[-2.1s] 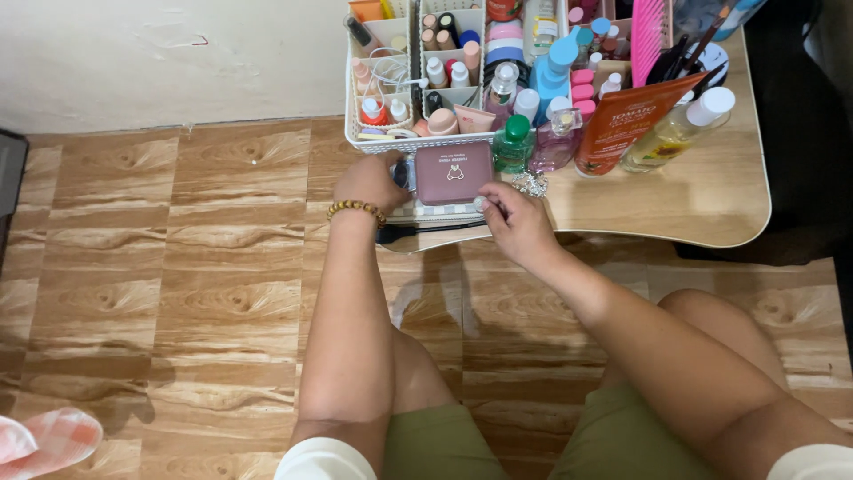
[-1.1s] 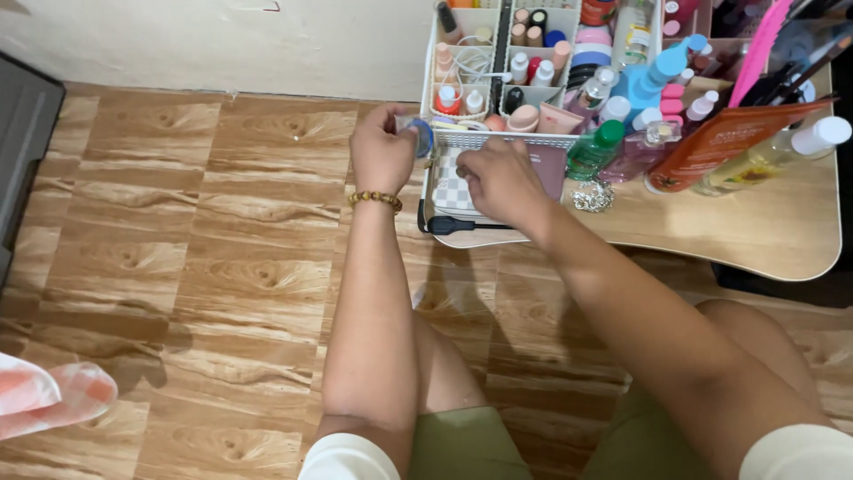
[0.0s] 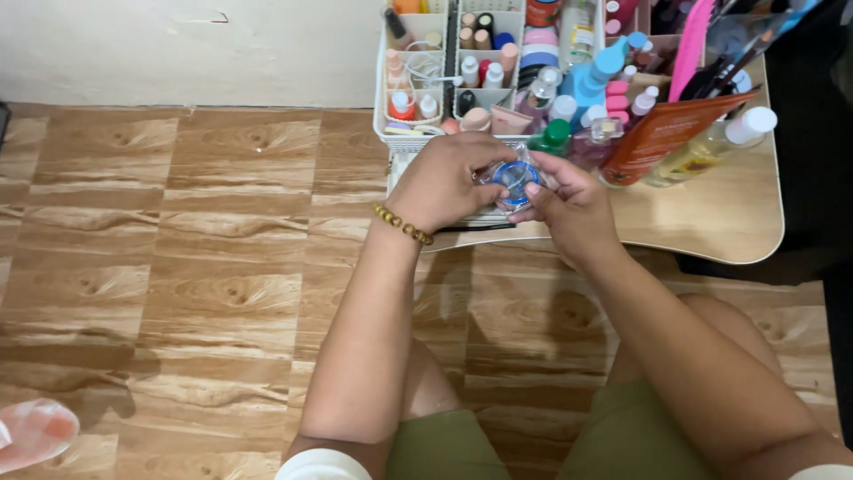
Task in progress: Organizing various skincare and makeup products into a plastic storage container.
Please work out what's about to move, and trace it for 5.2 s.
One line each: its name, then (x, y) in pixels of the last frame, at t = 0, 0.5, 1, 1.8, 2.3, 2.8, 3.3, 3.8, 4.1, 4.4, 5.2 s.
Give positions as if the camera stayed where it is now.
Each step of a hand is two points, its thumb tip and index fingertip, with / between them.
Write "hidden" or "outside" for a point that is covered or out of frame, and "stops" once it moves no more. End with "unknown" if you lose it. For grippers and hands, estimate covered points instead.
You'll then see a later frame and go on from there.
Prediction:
blue and silver medallion coin: (516, 183) (569, 179) (595, 176) (597, 173) (599, 160) (608, 176) (593, 162) (585, 171) (584, 156) (575, 149) (521, 130)
clear plastic coin sleeve: (513, 180) (579, 177) (600, 173) (595, 178) (594, 151) (593, 169) (587, 159) (584, 166) (588, 155) (590, 156) (634, 205)
left hand: (500, 194)/(513, 157) (573, 186)/(573, 142) (585, 178)/(589, 139) (586, 152)/(590, 135) (597, 158)/(562, 132) (554, 178)/(575, 135) (559, 156)/(567, 143) (561, 173)/(563, 156) (561, 157)/(556, 146) (554, 144)/(548, 136) (521, 115)/(523, 98)
right hand: (529, 185)/(524, 154) (577, 188)/(576, 152) (591, 181)/(591, 151) (601, 177)/(631, 162) (610, 164)/(642, 153) (623, 164)/(643, 133) (603, 173)/(618, 136) (591, 178)/(600, 145) (613, 160)/(620, 154) (613, 158)/(625, 158) (658, 175)/(653, 173)

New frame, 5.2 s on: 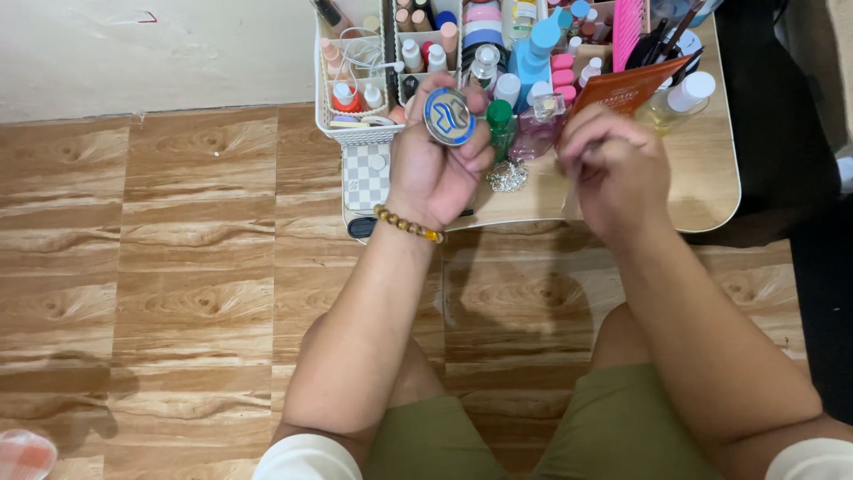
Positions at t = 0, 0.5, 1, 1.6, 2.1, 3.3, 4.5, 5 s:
blue and silver medallion coin: (449, 117) (500, 151) (525, 137) (525, 142) (524, 139) (532, 130) (521, 136) (521, 131)
clear plastic coin sleeve: (570, 187) (566, 198) (562, 212) (549, 222) (554, 224) (555, 210) (549, 236) (549, 234)
left hand: (448, 101)/(446, 84) (498, 129)/(520, 118) (513, 144)/(524, 120) (505, 130)/(507, 121) (489, 129)/(502, 109) (504, 140)/(503, 74) (487, 119)/(500, 106) (486, 116)/(502, 103)
right hand: (592, 154)/(585, 153) (488, 203)/(518, 117) (562, 127)/(544, 142) (529, 166)/(531, 135) (539, 160)/(535, 137) (557, 151)/(543, 131) (541, 157)/(523, 159) (549, 150)/(522, 153)

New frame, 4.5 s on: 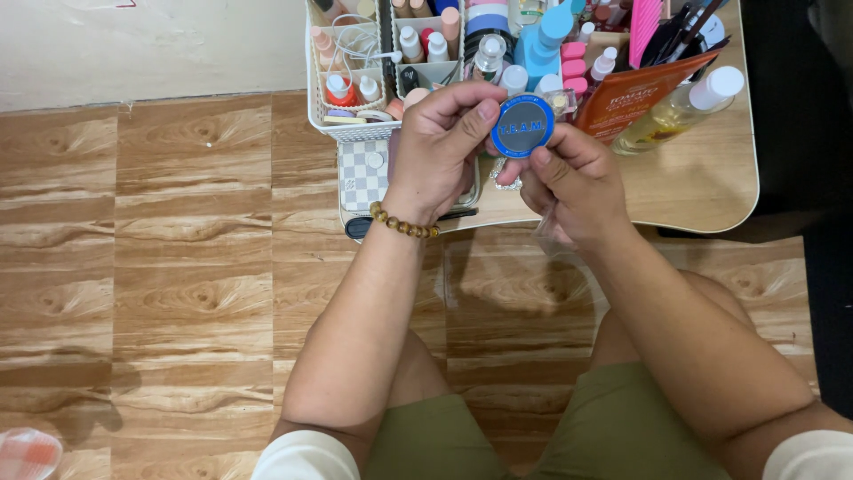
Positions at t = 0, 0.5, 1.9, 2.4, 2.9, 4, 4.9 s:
blue and silver medallion coin: (522, 127) (523, 121) (519, 123) (483, 150) (475, 150) (489, 155) (542, 159)
clear plastic coin sleeve: (550, 232) (550, 229) (541, 204) (536, 202) hidden hidden (549, 230)
left hand: (487, 108)/(501, 95) (486, 105)/(504, 91) (498, 109)/(521, 81) (463, 90)/(520, 90) (405, 74)/(495, 43) (467, 116)/(476, 114) (524, 190)/(544, 136)
right hand: (543, 150)/(525, 151) (552, 142)/(524, 145) (537, 136)/(546, 105) (517, 159)/(520, 124) (516, 166)/(524, 110) (484, 186)/(499, 131) (560, 151)/(568, 126)

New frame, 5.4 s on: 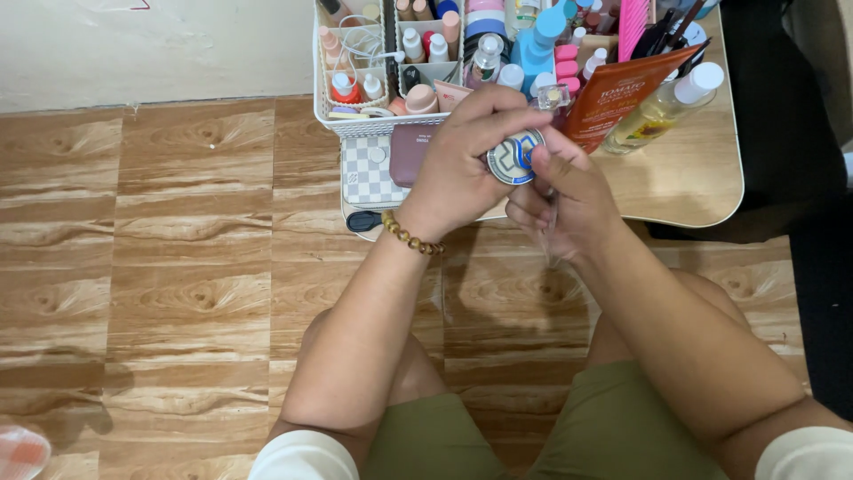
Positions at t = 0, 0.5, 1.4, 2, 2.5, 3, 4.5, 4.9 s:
blue and silver medallion coin: (516, 155) (512, 160) (471, 127) (466, 120) (424, 95) (521, 123) (494, 99) (501, 88)
clear plastic coin sleeve: (550, 233) (535, 236) (539, 190) (537, 118) (530, 119) (548, 103) (518, 126) (522, 122)
left hand: (533, 163)/(545, 117) (535, 170)/(544, 98) (468, 109)/(479, 99) (491, 118)/(481, 98) (435, 90)/(434, 79) (531, 117)/(528, 81) (482, 100)/(475, 83) (492, 118)/(491, 74)
right hand: (545, 146)/(518, 132) (522, 155)/(508, 141) (565, 161)/(548, 131) (561, 117)/(583, 74) (544, 141)/(559, 73) (529, 153)/(562, 70) (520, 185)/(537, 82) (532, 188)/(546, 77)

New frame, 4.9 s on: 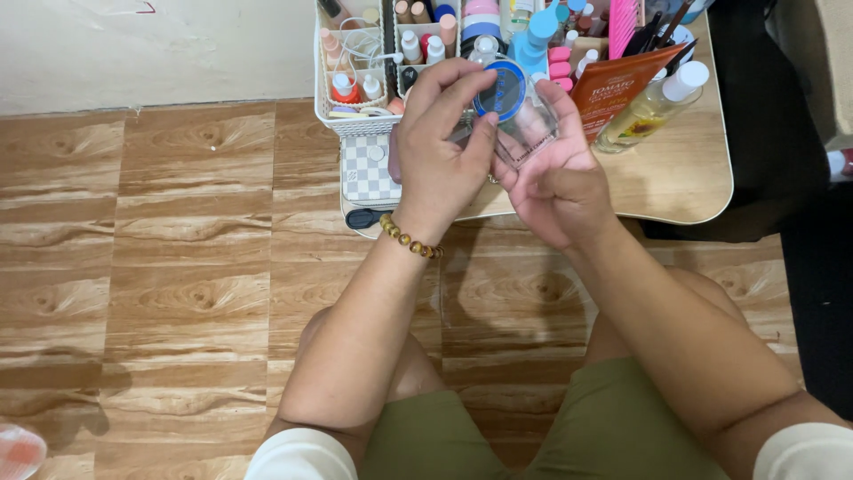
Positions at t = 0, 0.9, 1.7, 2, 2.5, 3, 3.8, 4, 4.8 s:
blue and silver medallion coin: (500, 91) (525, 133) (519, 148) (514, 152) (510, 154) (403, 124) (378, 170) (381, 163) (381, 163)
clear plastic coin sleeve: (520, 124) (520, 121) (516, 139) (511, 143) (512, 149) (403, 123) (378, 170) hidden hidden
small silver ring: (375, 152) (375, 152) (375, 152) (375, 152) (375, 152) (375, 152) hidden hidden (454, 159)
left hand: (490, 120)/(489, 77) (505, 122)/(455, 69) (514, 148)/(512, 99) (513, 150)/(507, 102) (508, 134)/(506, 115) (395, 116)/(386, 84) (376, 171)/(363, 162) (383, 139)/(368, 131) (447, 153)/(453, 147)
right hand: (531, 190)/(543, 80) (532, 140)/(546, 106) (523, 152)/(529, 112) (518, 156)/(521, 115) (510, 158)/(513, 116) (494, 170)/(493, 133) (457, 201)/(451, 154) (459, 199)/(453, 153) (474, 167)/(473, 157)

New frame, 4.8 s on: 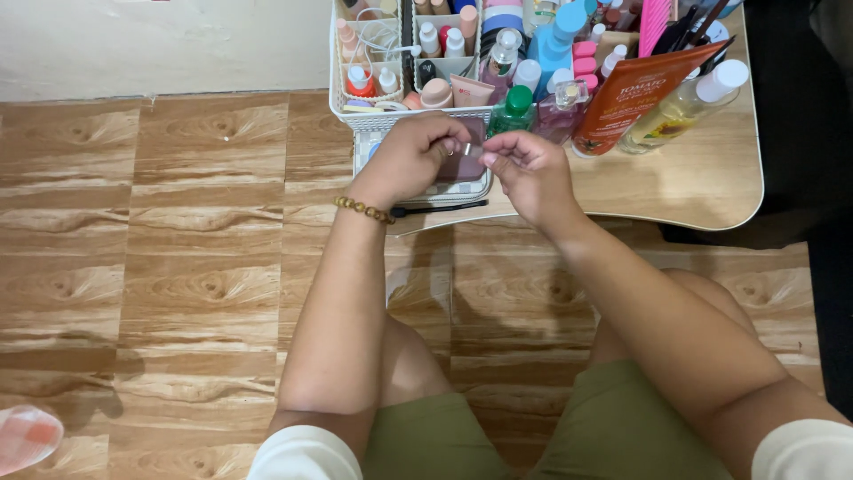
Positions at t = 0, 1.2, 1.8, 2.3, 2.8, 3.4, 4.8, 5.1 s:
yellow oil bottle with white cap: (681, 109) (681, 109) (681, 109) (681, 109) (681, 109) (681, 109) (691, 102) (703, 107)
left hand: (458, 144)/(464, 138) (395, 153)/(393, 152) (510, 129)/(514, 116) (523, 141)/(522, 131) (530, 191)/(530, 170) (570, 209)/(565, 209) (663, 106)/(677, 70) (658, 87)/(678, 59)
right hand: (485, 159)/(484, 149) (499, 178)/(495, 169) (553, 124)/(580, 60) (549, 133)/(567, 88) (561, 127)/(577, 73) (588, 179)/(593, 180) (649, 137)/(684, 104) (665, 149)/(697, 102)

